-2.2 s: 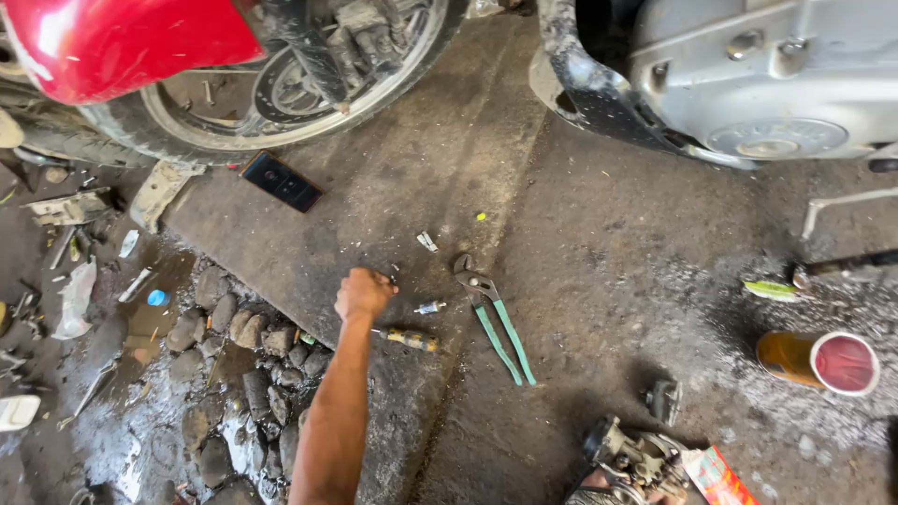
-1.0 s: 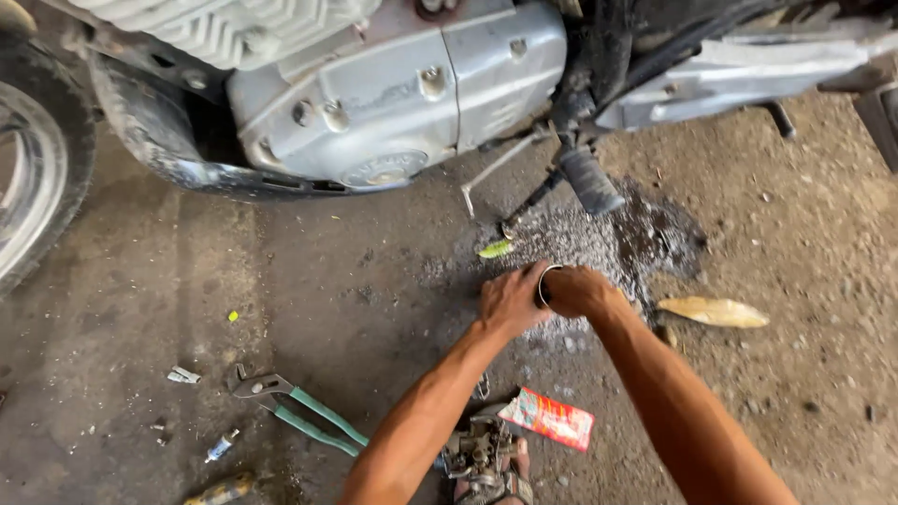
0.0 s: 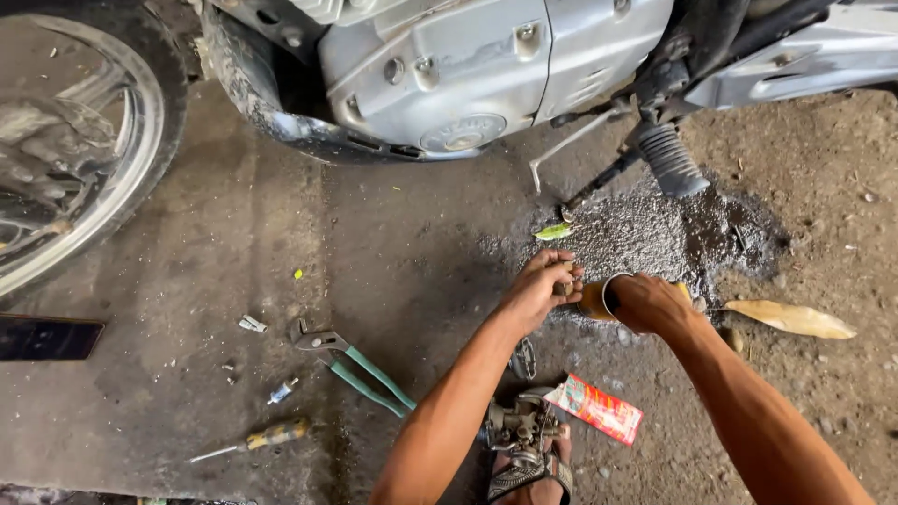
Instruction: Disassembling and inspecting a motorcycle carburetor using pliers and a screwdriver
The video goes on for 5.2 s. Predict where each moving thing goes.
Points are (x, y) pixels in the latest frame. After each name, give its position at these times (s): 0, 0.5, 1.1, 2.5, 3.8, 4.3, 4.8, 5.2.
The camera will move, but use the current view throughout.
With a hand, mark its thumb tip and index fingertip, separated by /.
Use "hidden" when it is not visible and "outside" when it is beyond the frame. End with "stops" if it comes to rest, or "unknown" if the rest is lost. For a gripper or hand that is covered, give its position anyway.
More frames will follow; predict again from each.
yellow paper cup with white rim: (603, 299) (603, 299) (603, 299) (603, 299) (614, 263) (627, 255) (682, 262) (693, 266)
black twin carburetor float: (564, 281) (570, 264) (570, 273) (644, 286) (581, 276) (593, 267) (607, 272) (598, 274)
left hand: (570, 279)/(572, 258) (575, 283)/(580, 243) (593, 290)/(588, 267) (628, 288)/(666, 263) (600, 246)/(602, 257) (594, 264)/(604, 252) (625, 251)/(623, 264) (616, 263)/(616, 261)
right hand: (621, 310)/(622, 310) (625, 299)/(611, 289) (618, 302)/(612, 285) (696, 290)/(690, 281) (628, 291)/(639, 233) (629, 280)/(637, 226) (666, 286)/(707, 242) (677, 293)/(715, 245)

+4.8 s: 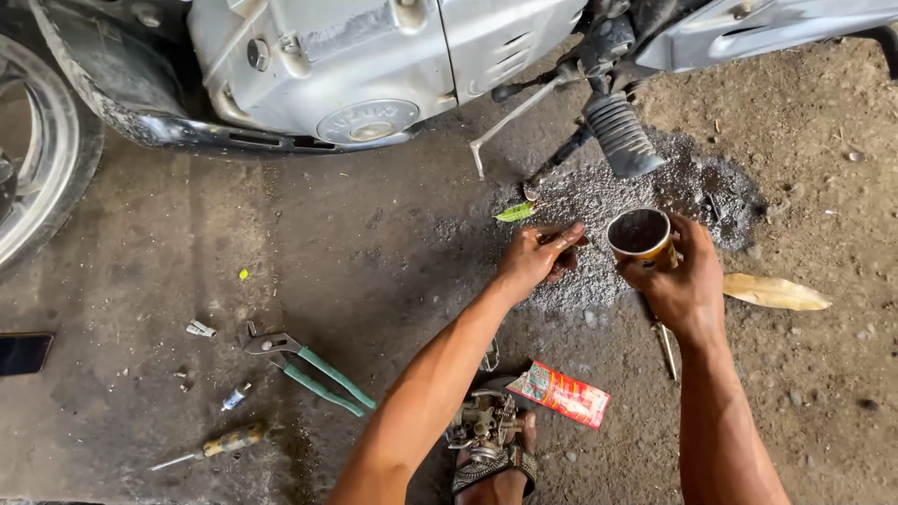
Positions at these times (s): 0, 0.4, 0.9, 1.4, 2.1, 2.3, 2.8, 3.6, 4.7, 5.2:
yellow paper cup with white rim: (643, 238) (653, 242) (593, 247) (592, 234) (576, 236) (608, 225) (587, 231) (580, 239) stops
black twin carburetor float: (564, 252) (557, 254) (558, 249) (564, 256) (544, 235) (554, 253) (547, 246) (512, 218) (533, 265) (556, 280)
left hand: (581, 229)/(582, 242) (574, 242)/(576, 238) (567, 233)/(578, 225) (575, 240)/(587, 248) (565, 229)/(563, 248) (569, 228)/(568, 239) (565, 238)/(564, 242) (528, 218)/(524, 226) (544, 241)/(541, 250) (545, 251)/(559, 256)
right hand: (623, 266)/(667, 217) (632, 275)/(673, 220) (599, 290)/(607, 221) (608, 275)/(604, 206) (587, 273)/(586, 206) (595, 263)/(623, 201) (603, 257)/(591, 206) (594, 279)/(623, 240) (636, 286)/(635, 266) (615, 295)/(604, 285)

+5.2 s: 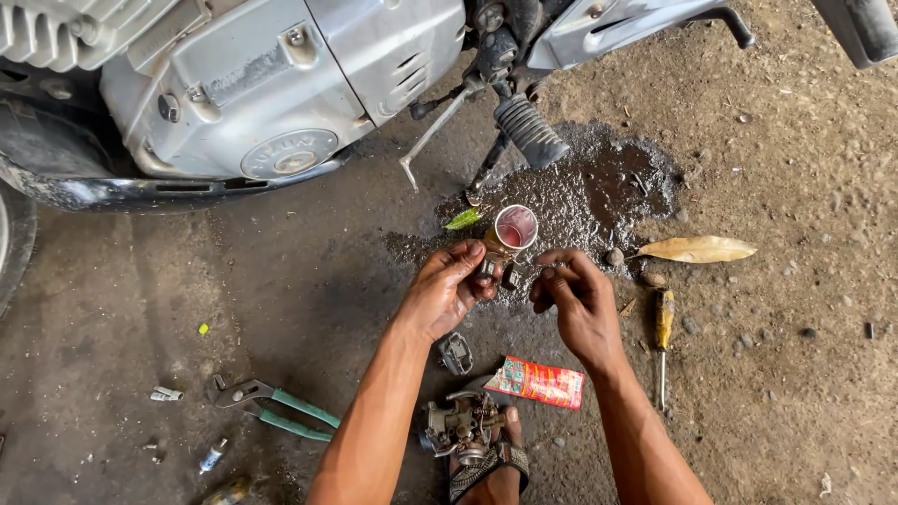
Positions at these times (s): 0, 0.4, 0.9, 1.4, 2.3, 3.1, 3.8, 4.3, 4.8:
black twin carburetor float: (497, 272) (510, 273) (509, 260) (498, 252) (529, 269) (539, 272) (541, 277) (540, 278) (522, 274)
left hand: (482, 247)/(496, 250) (487, 254)/(503, 248) (489, 267)/(496, 243) (500, 259)/(503, 248) (531, 298)/(522, 268) (539, 302)/(533, 268) (543, 308)/(550, 285) (543, 308)/(549, 285) (523, 301)/(537, 278)
right hand: (550, 275)/(538, 268) (520, 287)/(521, 265) (552, 272)/(542, 258) (510, 293)/(507, 287) (538, 279)/(548, 276) (552, 276)/(555, 271) (563, 276)/(561, 273) (569, 277)/(565, 275) (562, 281)/(565, 262)

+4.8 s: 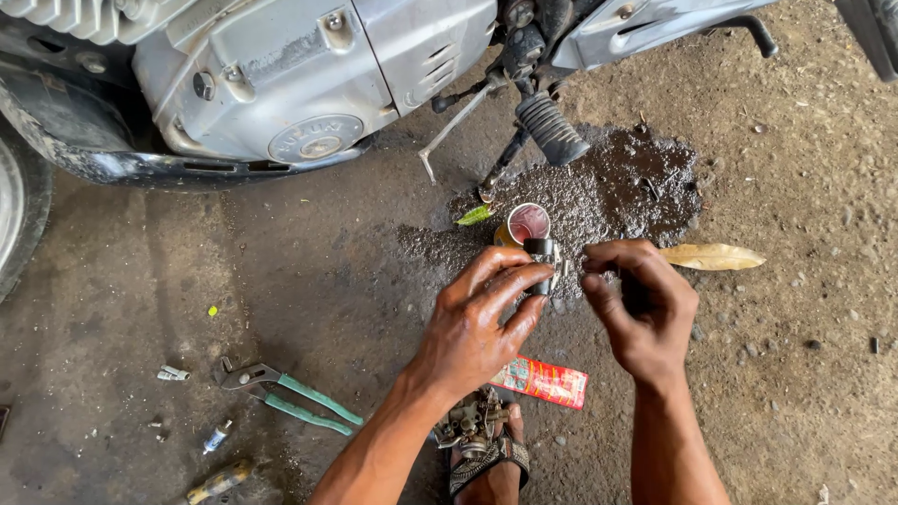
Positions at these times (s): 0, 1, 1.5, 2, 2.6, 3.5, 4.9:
black twin carburetor float: (540, 267) (563, 271) (551, 309) (553, 328) (628, 319) (630, 308) (603, 354)
metal carburetor body with black hose: (470, 421) (481, 422) (481, 412) (562, 382) (582, 392) (605, 361) (604, 376)
left hand: (540, 293)/(556, 271) (478, 486)/(491, 371) (471, 455)/(465, 372) (520, 369)/(537, 307) (524, 351)/(577, 265) (547, 287)/(604, 260) (582, 384)/(582, 293)
right hand: (578, 276)/(582, 258) (581, 292)/(587, 271) (574, 328)/(573, 309) (601, 353)/(580, 311) (698, 345)/(682, 283) (690, 326)/(677, 271) (662, 390)/(656, 336)

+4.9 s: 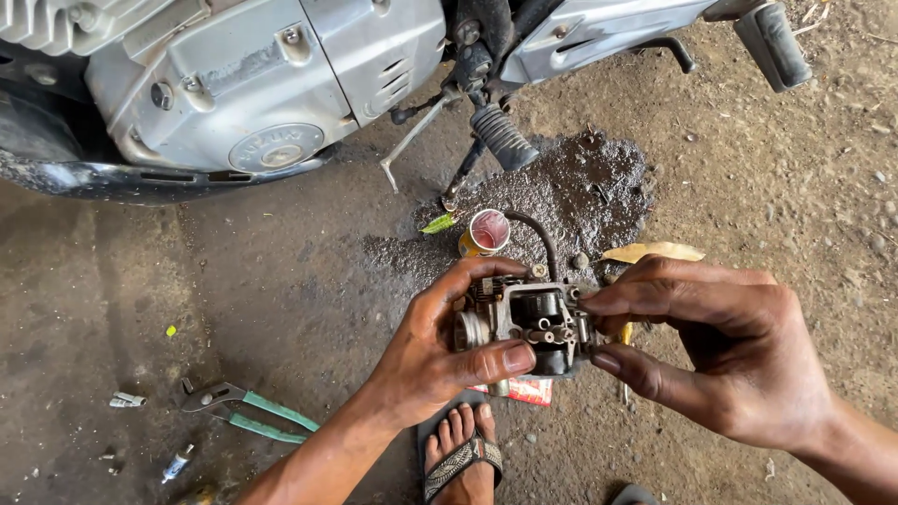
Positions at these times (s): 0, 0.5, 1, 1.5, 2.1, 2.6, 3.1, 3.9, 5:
black twin carburetor float: (544, 331) (540, 346) (540, 343) (555, 346) (557, 355) (566, 362) (564, 370) (572, 368) (553, 364)
metal carburetor body with black hose: (525, 328) (524, 341) (527, 339) (536, 342) (534, 348) (547, 354) (546, 361) (565, 362) (540, 358)
left hand: (525, 357)/(526, 280) (530, 363)/(524, 291) (528, 358)/(527, 294) (547, 369)/(532, 294) (539, 389)/(535, 298) (547, 400)/(545, 306) (534, 407)/(543, 307) (537, 393)/(547, 307) (534, 406)/(532, 301)
right hand: (596, 359)/(588, 311) (592, 347)/(578, 304) (593, 343)/(574, 306) (601, 380)/(595, 324) (596, 386)/(591, 347) (576, 418)/(581, 310) (575, 420)/(580, 314) (582, 418)/(585, 313) (612, 353)/(576, 296)

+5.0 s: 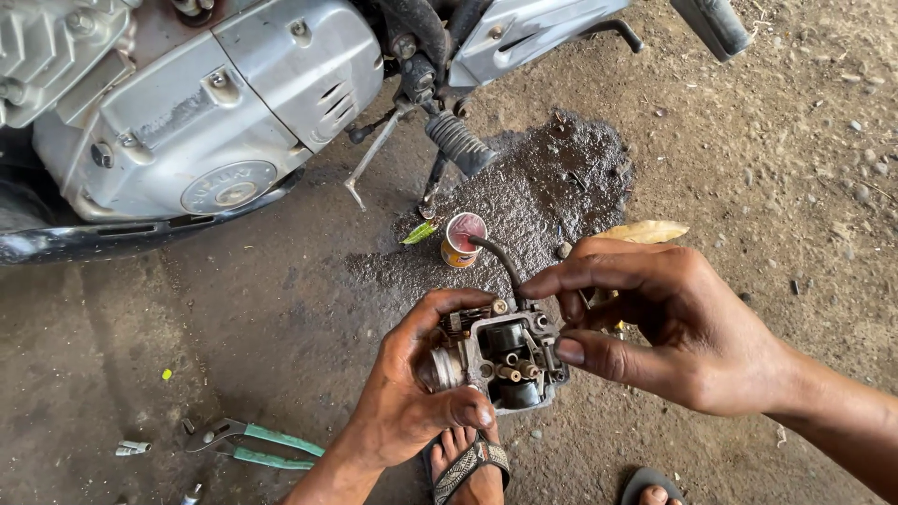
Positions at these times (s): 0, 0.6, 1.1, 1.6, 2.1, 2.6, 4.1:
thin metal float pin: (591, 297) (575, 292) (575, 290) (576, 296) (572, 301) (566, 310) (569, 319)
left hand: (486, 411)/(490, 303) (500, 406)/(484, 300) (498, 398)/(489, 306) (503, 409)/(486, 304) (486, 406)/(487, 306) (478, 394)/(490, 315) (486, 419)/(485, 318)
right hand: (560, 348)/(522, 296) (543, 346)/(533, 304) (544, 341)/(530, 298) (544, 348)/(531, 307) (542, 354)/(529, 320) (537, 353)/(529, 333) (545, 355)/(512, 317)

